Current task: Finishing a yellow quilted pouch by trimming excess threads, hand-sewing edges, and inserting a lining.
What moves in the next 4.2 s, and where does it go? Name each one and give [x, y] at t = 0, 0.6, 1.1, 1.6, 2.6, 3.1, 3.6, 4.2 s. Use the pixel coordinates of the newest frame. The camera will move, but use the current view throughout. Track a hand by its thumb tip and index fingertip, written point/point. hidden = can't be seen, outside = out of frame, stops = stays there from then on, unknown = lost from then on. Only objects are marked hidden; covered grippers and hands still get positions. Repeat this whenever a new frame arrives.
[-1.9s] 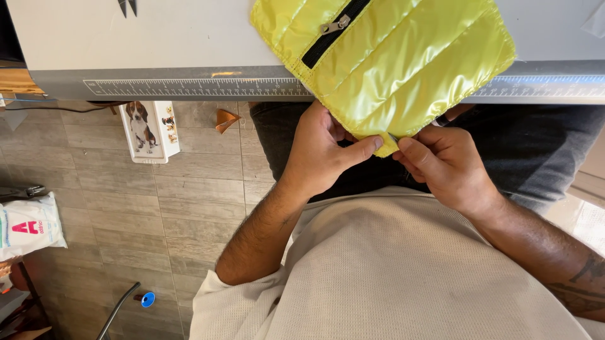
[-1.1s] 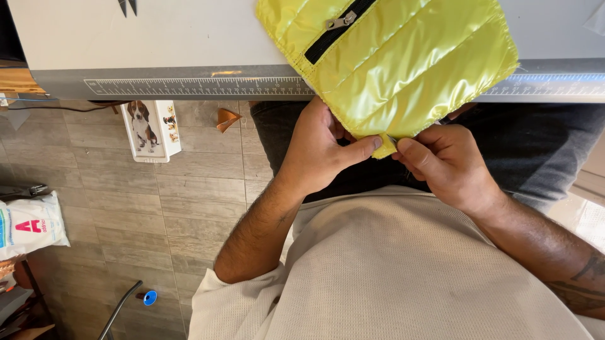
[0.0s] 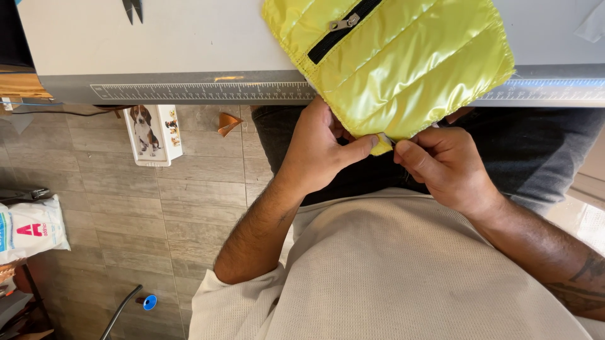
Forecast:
yellow quilted zipper pouch panel: [388, 42] [373, 1] [373, 1] [366, 4] [360, 30] [360, 29] [363, 40] [363, 45]
silver thread snips: [392, 144] [396, 171] [411, 166] [449, 151] [476, 126] [431, 152] stops
small yellow fabric scrap: [381, 145] [277, 79] [564, 89] hidden hidden hidden hidden hidden
left hand: [368, 139]/[356, 109] [268, 63]/[280, 62] [385, 23]/outside [335, 109]/[309, 112] [369, 140]/[378, 139] [408, 128]/[403, 133] [424, 127]/[409, 127] [426, 134]/[409, 126]
right hand: [401, 148]/[403, 172] [405, 172]/[397, 191] [422, 167]/[410, 182] [450, 160]/[430, 160] [439, 126]/[450, 131] [443, 146]/[412, 152] [439, 141]/[412, 148] [435, 138]/[410, 149]

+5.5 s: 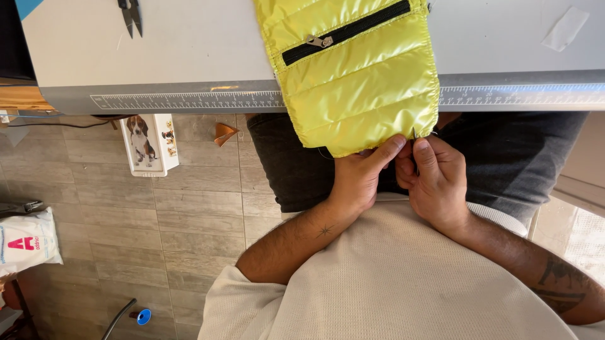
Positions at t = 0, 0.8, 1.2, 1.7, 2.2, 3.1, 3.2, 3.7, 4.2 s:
yellow quilted zipper pouch panel: [350, 59] [348, 59] [354, 61] [354, 60] [354, 61] [352, 50] [365, 42] [372, 45] [369, 56]
silver thread snips: [414, 151] [414, 154] [418, 148] [417, 146] [417, 145] [411, 153] [415, 154] [406, 151] [391, 142]
left hand: [415, 134]/[397, 126] [406, 143]/[387, 115] [405, 146]/[388, 116] [407, 145]/[389, 114] [406, 146]/[387, 114] [391, 139]/[376, 110] [381, 139]/[368, 108] [361, 148]/[363, 154] [369, 145]/[354, 168]
right hand: [422, 139]/[399, 153] [420, 140]/[398, 155] [422, 137]/[402, 154] [423, 135]/[402, 153] [423, 134]/[401, 152] [417, 152]/[399, 172] [420, 155]/[401, 174] [415, 154]/[406, 172] [398, 139]/[392, 162]

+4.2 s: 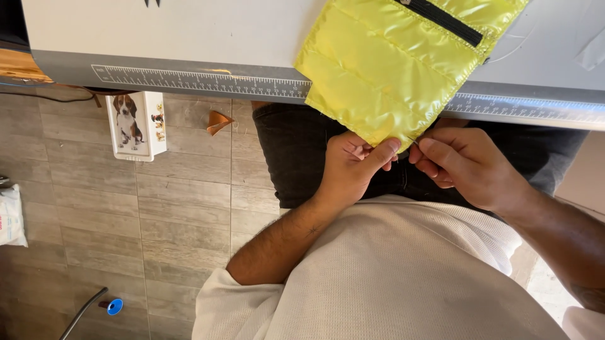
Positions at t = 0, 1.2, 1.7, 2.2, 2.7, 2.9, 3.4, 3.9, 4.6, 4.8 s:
yellow quilted zipper pouch panel: [408, 52] [407, 59] [408, 61] [408, 60] [407, 62] [406, 61] [410, 47] [413, 58] [445, 56] [448, 60]
silver thread snips: [415, 143] [404, 140] [402, 142] [403, 141] [401, 141] [400, 140] [428, 155] [447, 171] [469, 166] [471, 166]
left hand: [396, 144]/[378, 166] [395, 145]/[390, 157] [395, 146]/[390, 158] [395, 145]/[390, 158] [396, 145]/[390, 162] [397, 146]/[390, 162] [397, 136]/[387, 161] [440, 144]/[425, 130] [483, 139]/[453, 111] [487, 145]/[453, 111]
right hand: [424, 140]/[414, 164] [410, 138]/[411, 166] [409, 139]/[411, 167] [410, 140]/[413, 168] [407, 141]/[413, 166] [407, 140]/[409, 164] [438, 160]/[431, 180] [454, 168]/[432, 181] [479, 158]/[449, 164] [481, 156]/[452, 166]

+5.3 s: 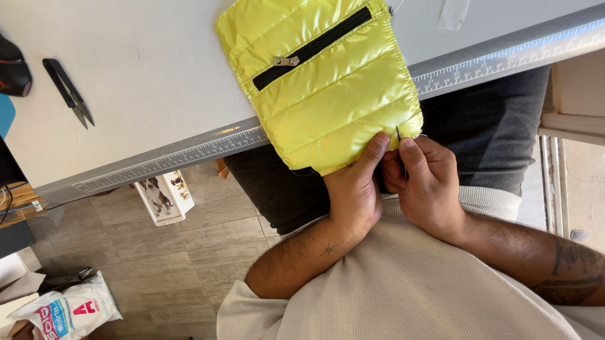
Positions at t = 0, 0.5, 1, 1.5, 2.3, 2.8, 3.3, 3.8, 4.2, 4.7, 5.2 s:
yellow quilted zipper pouch panel: [320, 74] [308, 72] [300, 77] [313, 70] [316, 65] [308, 76] [310, 80] [310, 81] [309, 82] [317, 80] [314, 76]
silver thread snips: [401, 149] [399, 146] [401, 138] [395, 150] [384, 159] [346, 152] [338, 157] [338, 158] [339, 159] [351, 128] [345, 137]
small yellow fabric scrap: hidden hidden [379, 146] [372, 153] [359, 155] [338, 165] [337, 169] [339, 169] [339, 170] [350, 175] [362, 182]
left hand: [392, 134]/[357, 111] [376, 129]/[339, 108] [359, 137]/[325, 117] [352, 134]/[324, 117] [350, 164]/[353, 166] [334, 173]/[336, 173] [333, 176]/[338, 170] [334, 174]/[339, 168] [334, 175]/[339, 167] [347, 182]/[348, 184] [362, 188]/[364, 187]
right hand: [405, 139]/[386, 156] [406, 147]/[389, 166] [380, 142]/[378, 144] [377, 153]/[377, 162] [365, 161]/[378, 174] [340, 157]/[373, 142] [330, 163]/[367, 151] [331, 162]/[364, 150] [334, 162]/[357, 142] [345, 142]/[368, 120] [322, 116]/[353, 121]

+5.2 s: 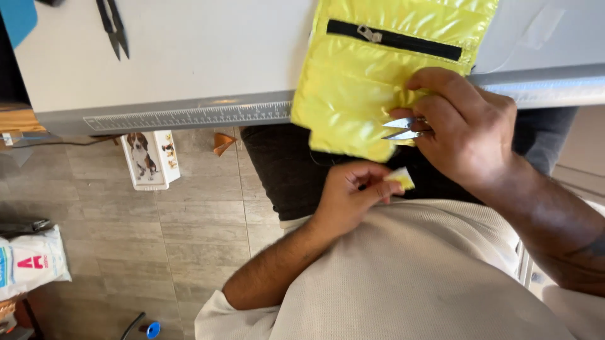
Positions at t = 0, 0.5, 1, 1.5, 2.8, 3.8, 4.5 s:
yellow quilted zipper pouch panel: [389, 61] [388, 33] [388, 33] [311, 54] [352, 41] [363, 55] [362, 58]
silver thread snips: [408, 128] [540, 128] [477, 169] [458, 172] [384, 164] [383, 158] [383, 157]
small yellow fabric scrap: [401, 179] [302, 150] hidden hidden hidden hidden hidden
left hand: [401, 186]/[401, 186] [298, 157]/[301, 146] [314, 126]/[318, 126] [295, 145]/[303, 143] [336, 139]/[342, 155] [358, 142]/[357, 169] [358, 143]/[357, 171]
right hand: [391, 102]/[421, 114] [512, 93]/[531, 124] [448, 153]/[470, 161] [430, 161]/[449, 169] [395, 160]/[375, 180] [389, 154]/[379, 176] [391, 157]/[380, 178]

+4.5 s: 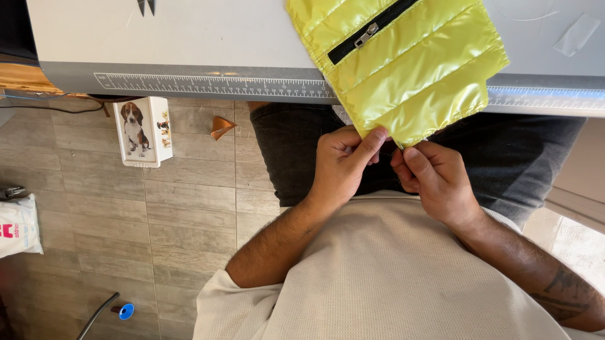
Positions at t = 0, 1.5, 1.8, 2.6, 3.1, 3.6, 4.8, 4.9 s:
yellow quilted zipper pouch panel: [395, 47] [396, 51] [396, 51] [396, 56] [396, 58] [397, 54] [389, 22] [376, 18]
silver thread snips: [402, 149] [399, 148] [400, 149] [401, 147] [400, 146] [395, 153] [503, 161] [499, 164]
left hand: [384, 130]/[378, 160] [381, 137]/[375, 149] [382, 136]/[377, 147] [386, 139]/[379, 154] [387, 140]/[381, 155] [382, 134]/[378, 152] [420, 135]/[409, 95] [373, 115]/[391, 97]
right hand: [410, 150]/[396, 170] [409, 150]/[397, 171] [410, 151]/[395, 170] [409, 149]/[392, 163] [407, 148]/[393, 165] [401, 154]/[394, 174] [513, 173]/[484, 150] [510, 174]/[474, 158]

